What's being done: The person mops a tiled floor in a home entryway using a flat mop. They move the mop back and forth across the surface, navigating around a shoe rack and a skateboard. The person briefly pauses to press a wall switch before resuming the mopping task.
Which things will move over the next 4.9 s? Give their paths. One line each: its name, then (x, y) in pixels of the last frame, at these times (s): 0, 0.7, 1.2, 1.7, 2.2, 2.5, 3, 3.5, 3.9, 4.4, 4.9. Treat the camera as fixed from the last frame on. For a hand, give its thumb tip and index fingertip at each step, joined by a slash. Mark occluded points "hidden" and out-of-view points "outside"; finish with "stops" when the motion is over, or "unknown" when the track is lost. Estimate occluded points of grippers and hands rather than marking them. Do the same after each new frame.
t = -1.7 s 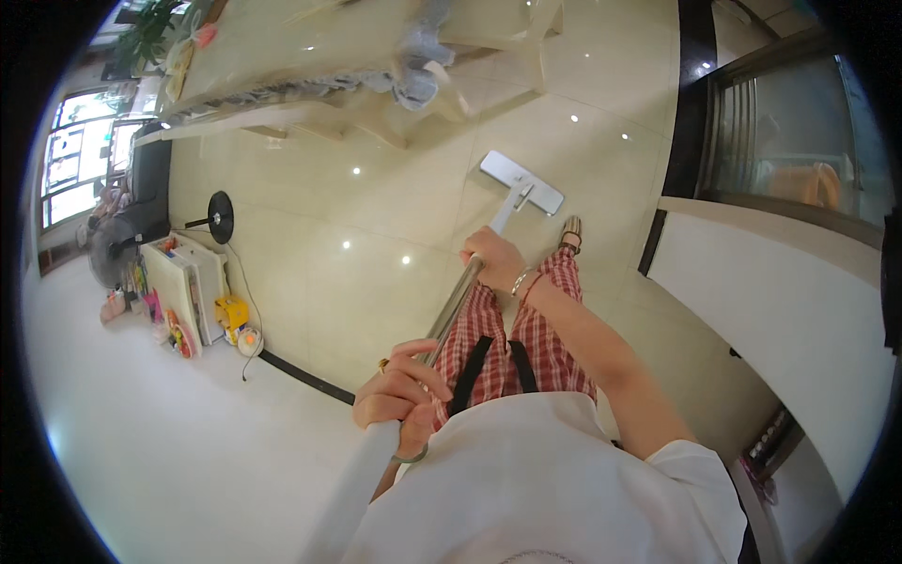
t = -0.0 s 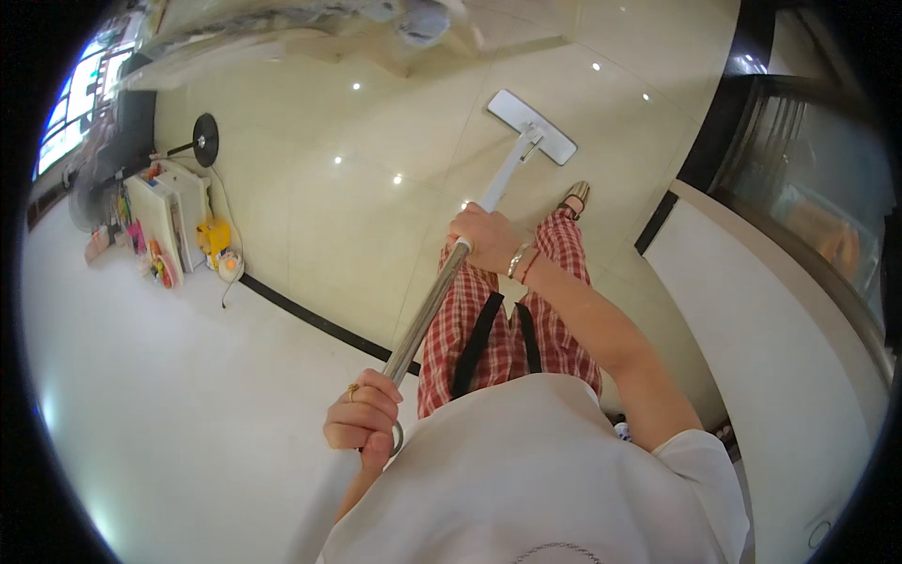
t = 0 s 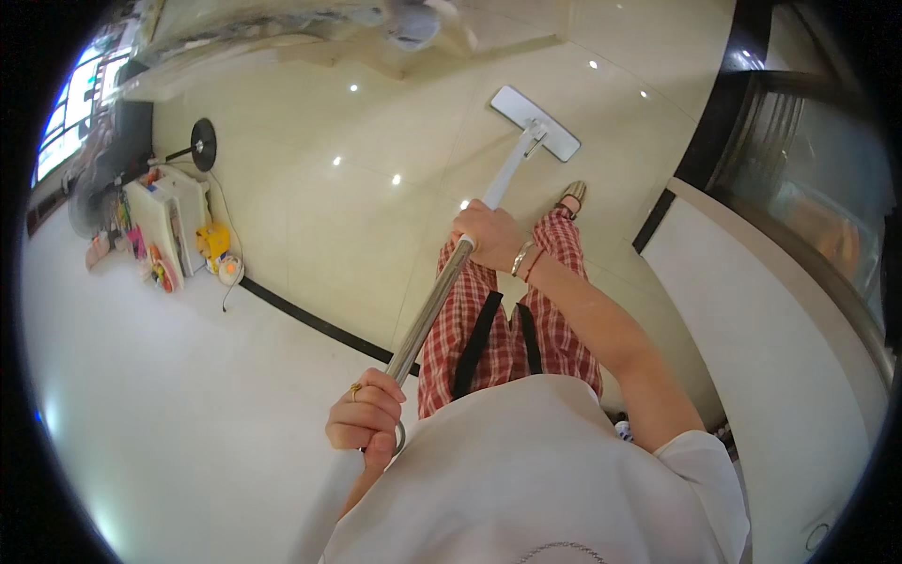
white flat mop with metal pole: (455, 262) (640, 160) (471, 283) (419, 312) (546, 277) (518, 311) (350, 290) (265, 285) (392, 323) (456, 323) (267, 275)
left hand: (384, 434)/(367, 434) (614, 224)/(600, 245) (392, 373)/(373, 388) (340, 407)/(331, 416) (476, 361)/(463, 378) (451, 398)/(434, 407) (267, 364)/(253, 369) (205, 370)/(194, 376) (319, 414)/(298, 406) (384, 375)/(372, 377) (196, 354)/(185, 358)
right hand: (462, 249)/(458, 241) (629, 141)/(630, 140) (480, 249)/(485, 252) (434, 286)/(433, 280) (547, 240)/(548, 242) (527, 268)/(529, 273) (378, 251)/(381, 259) (290, 258)/(293, 259) (416, 288)/(420, 290) (487, 288)/(489, 292) (291, 242)/(293, 243)

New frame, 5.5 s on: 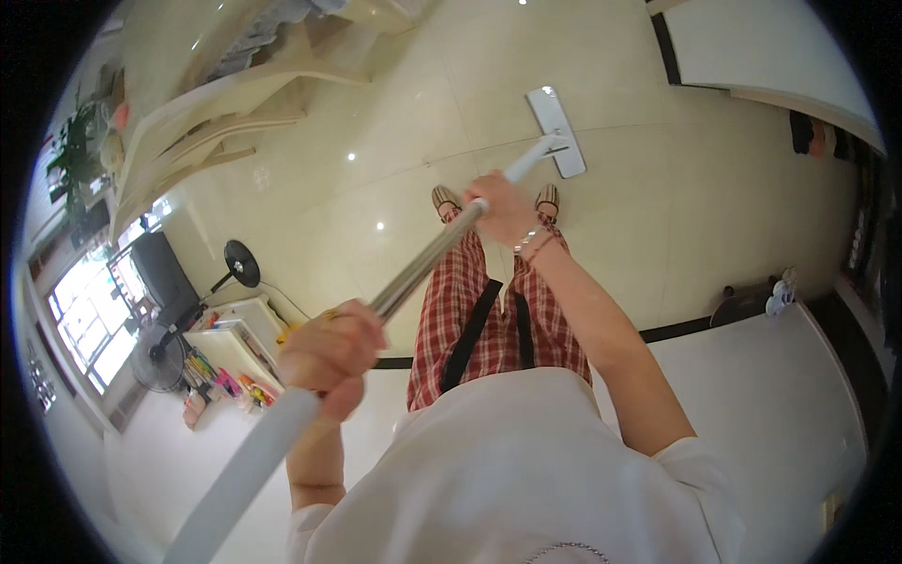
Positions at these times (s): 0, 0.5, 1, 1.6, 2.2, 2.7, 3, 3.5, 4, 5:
white flat mop with metal pole: (459, 226) (609, 254) (367, 283) (417, 308) (582, 348) (393, 329) (337, 316) (485, 374) (486, 381) (388, 378)
left hand: (363, 386)/(340, 387) (568, 336)/(552, 343) (283, 391)/(271, 397) (324, 425)/(311, 429) (545, 408)/(534, 409) (314, 416)/(304, 423) (266, 425)/(252, 427) (439, 453)/(420, 448) (437, 435)/(426, 436) (339, 470)/(318, 456)
right hand: (472, 206)/(473, 205) (611, 223)/(614, 224) (391, 246)/(390, 248) (426, 271)/(425, 269) (588, 310)/(592, 314) (405, 282)/(406, 287) (348, 271)/(347, 267) (492, 330)/(495, 328) (497, 341)/(501, 345) (400, 322)/(402, 320)

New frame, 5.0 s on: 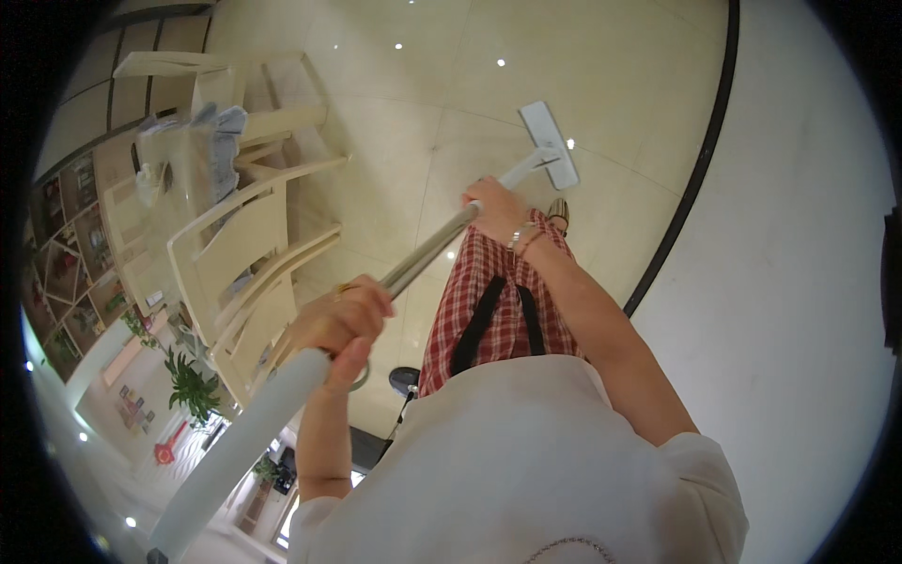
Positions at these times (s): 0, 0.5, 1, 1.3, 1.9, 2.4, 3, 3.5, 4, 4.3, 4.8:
white flat mop with metal pole: (454, 227) (596, 239) (454, 266) (350, 272) (537, 293) (568, 332) (367, 280) (392, 318) (526, 386) (537, 417) (527, 438)
left hand: (373, 345)/(347, 351) (567, 308)/(544, 321) (376, 352)/(358, 361) (268, 367)/(254, 378) (476, 369)/(449, 371) (520, 392)/(504, 394) (280, 370)/(262, 372) (325, 433)/(305, 423) (474, 457)/(457, 456) (497, 476)/(482, 477) (497, 480)/(490, 483)
right hand: (471, 211)/(469, 207) (594, 216)/(597, 213) (476, 237)/(476, 235) (369, 244)/(370, 245) (540, 262)/(541, 262) (567, 300)/(572, 304) (376, 244)/(383, 244) (399, 274)/(397, 270) (526, 342)/(528, 339) (535, 378)/(537, 376) (525, 407)/(526, 407)

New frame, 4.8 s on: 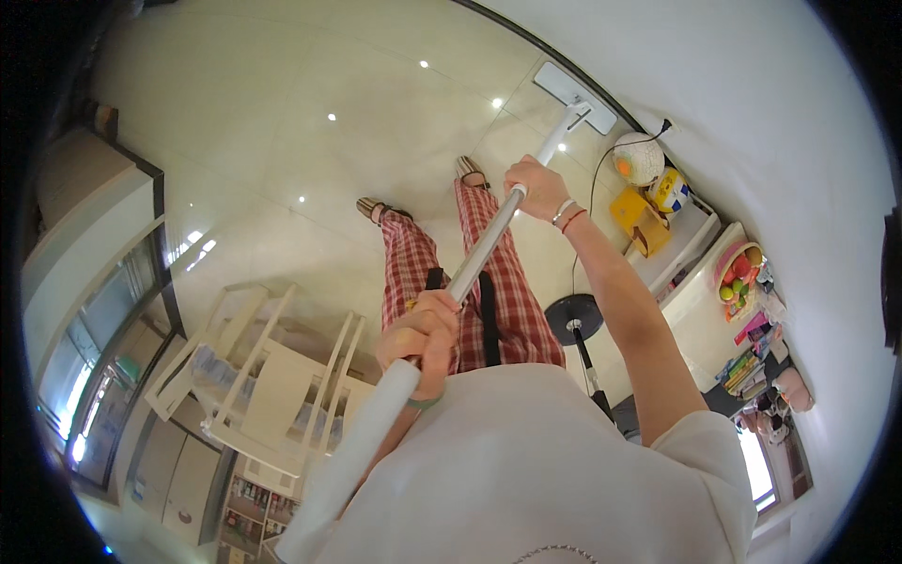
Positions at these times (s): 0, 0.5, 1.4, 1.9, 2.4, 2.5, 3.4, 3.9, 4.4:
white flat mop with metal pole: (505, 214) (402, 257) (205, 343) (205, 316) (253, 346) (268, 359) (370, 419) (263, 334) (365, 389)
left hand: (450, 335)/(435, 354) (335, 373)/(312, 386) (193, 421)/(187, 433) (191, 394)/(193, 412) (247, 422)/(254, 432) (265, 433)/(275, 442) (367, 507)/(384, 507) (270, 393)/(273, 398) (382, 469)/(390, 469)
right hand: (511, 195)/(512, 194) (428, 219)/(434, 221) (232, 311)/(236, 309) (241, 281)/(238, 273) (279, 299)/(278, 299) (292, 313)/(291, 313) (394, 372)/(394, 372) (276, 288)/(274, 291) (382, 345)/(380, 349)

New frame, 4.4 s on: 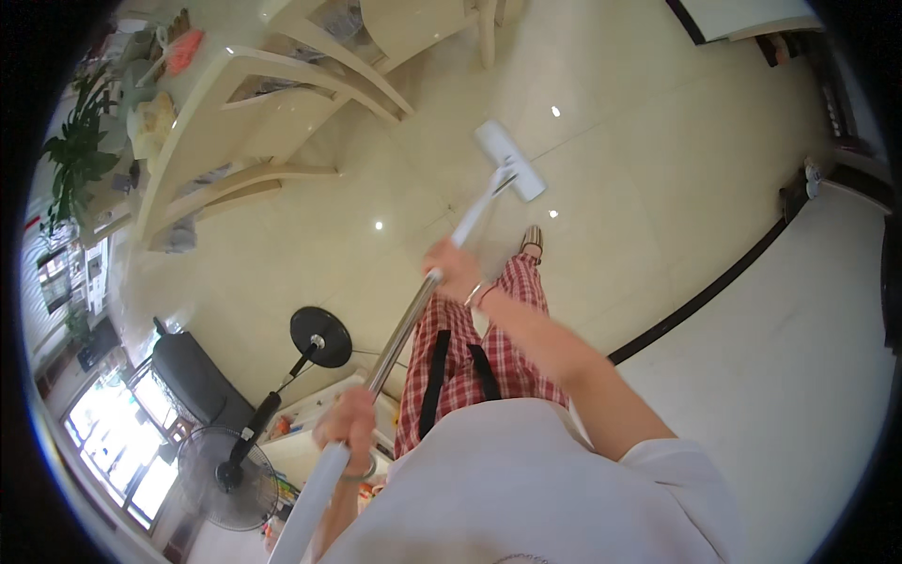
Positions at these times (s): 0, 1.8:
white flat mop with metal pole: (421, 296) (484, 239)
left hand: (365, 412)/(366, 419) (505, 388)/(483, 406)
right hand: (435, 273)/(433, 273) (469, 210)/(475, 210)

